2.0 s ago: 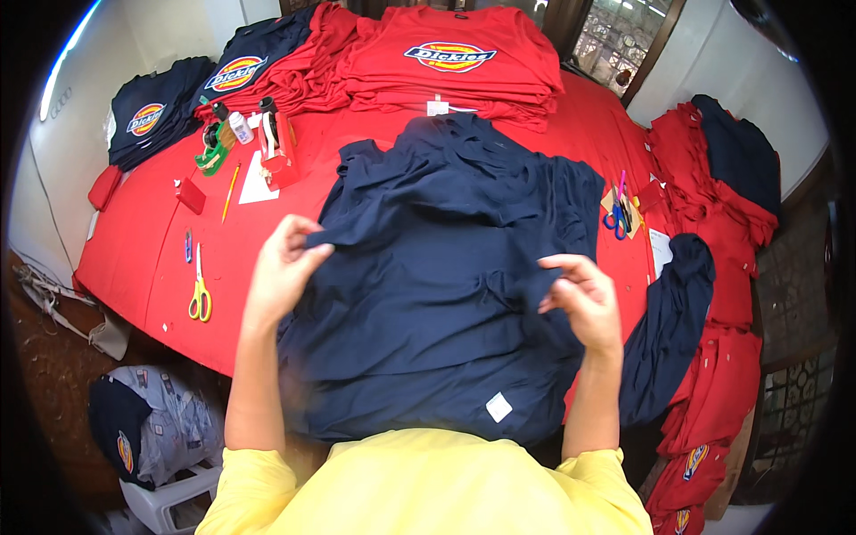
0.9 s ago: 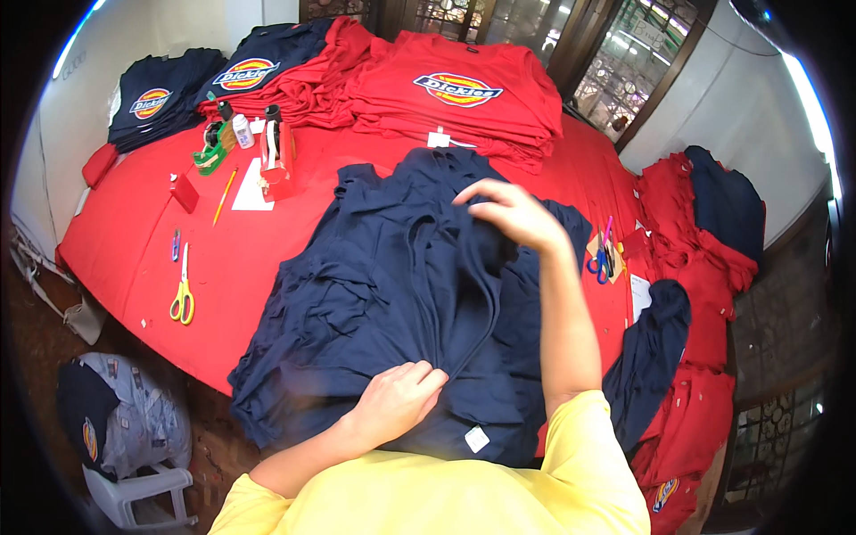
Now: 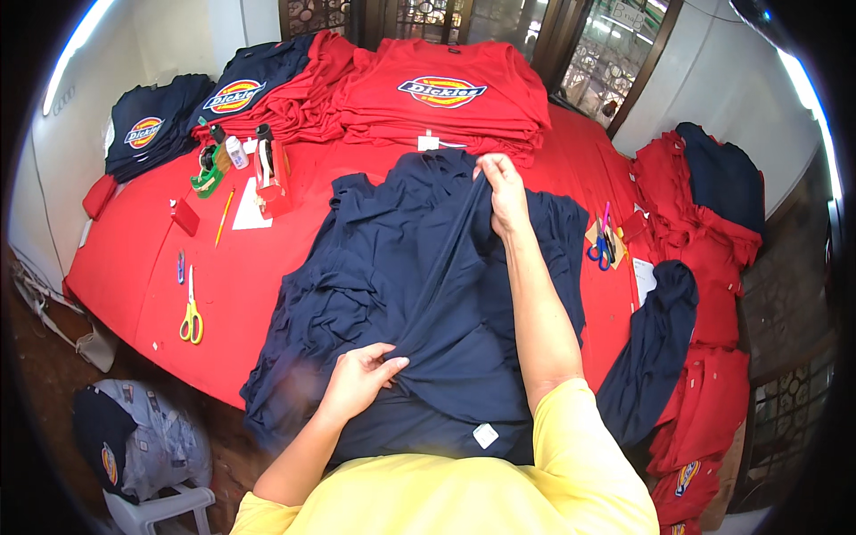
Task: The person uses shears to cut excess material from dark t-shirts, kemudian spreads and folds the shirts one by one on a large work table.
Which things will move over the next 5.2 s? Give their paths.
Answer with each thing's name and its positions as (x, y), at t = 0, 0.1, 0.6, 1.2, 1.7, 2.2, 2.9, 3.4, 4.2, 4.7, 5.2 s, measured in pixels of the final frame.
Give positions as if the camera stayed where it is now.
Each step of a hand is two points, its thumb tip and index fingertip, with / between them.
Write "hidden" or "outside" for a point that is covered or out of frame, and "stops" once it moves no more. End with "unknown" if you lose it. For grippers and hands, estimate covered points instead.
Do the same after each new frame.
navy t-shirt: (428, 314) (437, 316) (442, 321) (406, 336) (422, 274) (387, 258) (421, 267) (436, 307) (457, 294) (403, 393) (423, 362)
left hand: (400, 363)/(395, 344) (397, 364)/(393, 340) (396, 414)/(410, 398) (267, 347)/(271, 348) (287, 236)/(293, 220) (270, 286)/(282, 284) (267, 301)/(272, 305) (383, 426)/(380, 416) (349, 246)/(345, 208) (438, 322)/(436, 294) (399, 332)/(397, 304)
right hand: (481, 157)/(474, 164) (484, 143)/(475, 158) (486, 157)/(492, 172) (501, 364)/(505, 354) (565, 235)/(555, 226) (483, 277)/(479, 263) (583, 313)/(580, 307) (456, 289)/(454, 277) (578, 274)/(561, 260) (538, 308)/(513, 292) (569, 311)/(540, 291)

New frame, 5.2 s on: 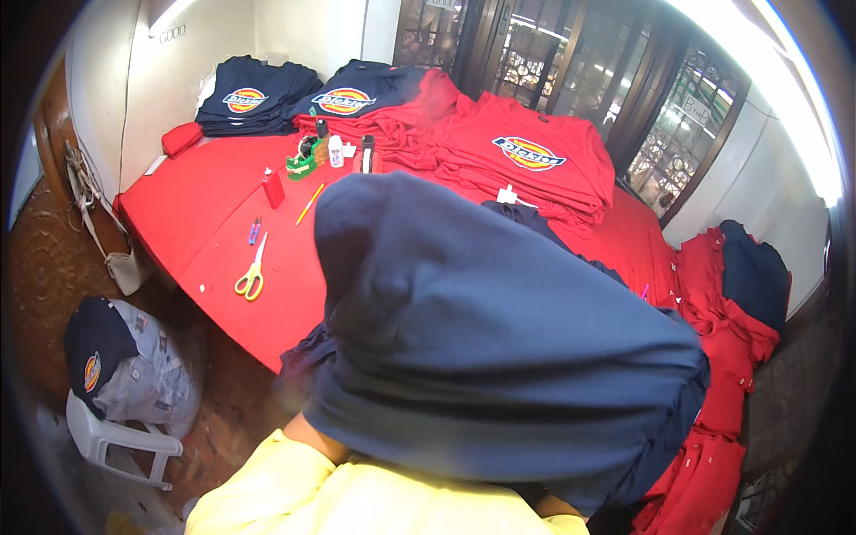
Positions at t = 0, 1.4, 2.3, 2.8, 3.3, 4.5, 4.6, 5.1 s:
navy t-shirt: (495, 341) (638, 367) (665, 457) (652, 405) stops
navy t-shirt: (465, 372) (465, 372) (465, 372) (465, 372) (486, 315) (464, 360) (489, 330) (480, 317)
left hand: (447, 342)/(450, 320) (670, 272)/(655, 180) (528, 520)/(565, 501) (432, 286)/(425, 265) (402, 273)/(380, 264) (351, 283)/(351, 274) (371, 240)/(367, 236) (405, 226)/(401, 228)
right hand: (595, 346)/(574, 329) (725, 323)/(736, 293) (746, 363)/(745, 361) (617, 325)/(622, 317) (568, 345)/(583, 345) (504, 340)/(494, 329) (559, 291)/(550, 276) (542, 279)/(544, 257)

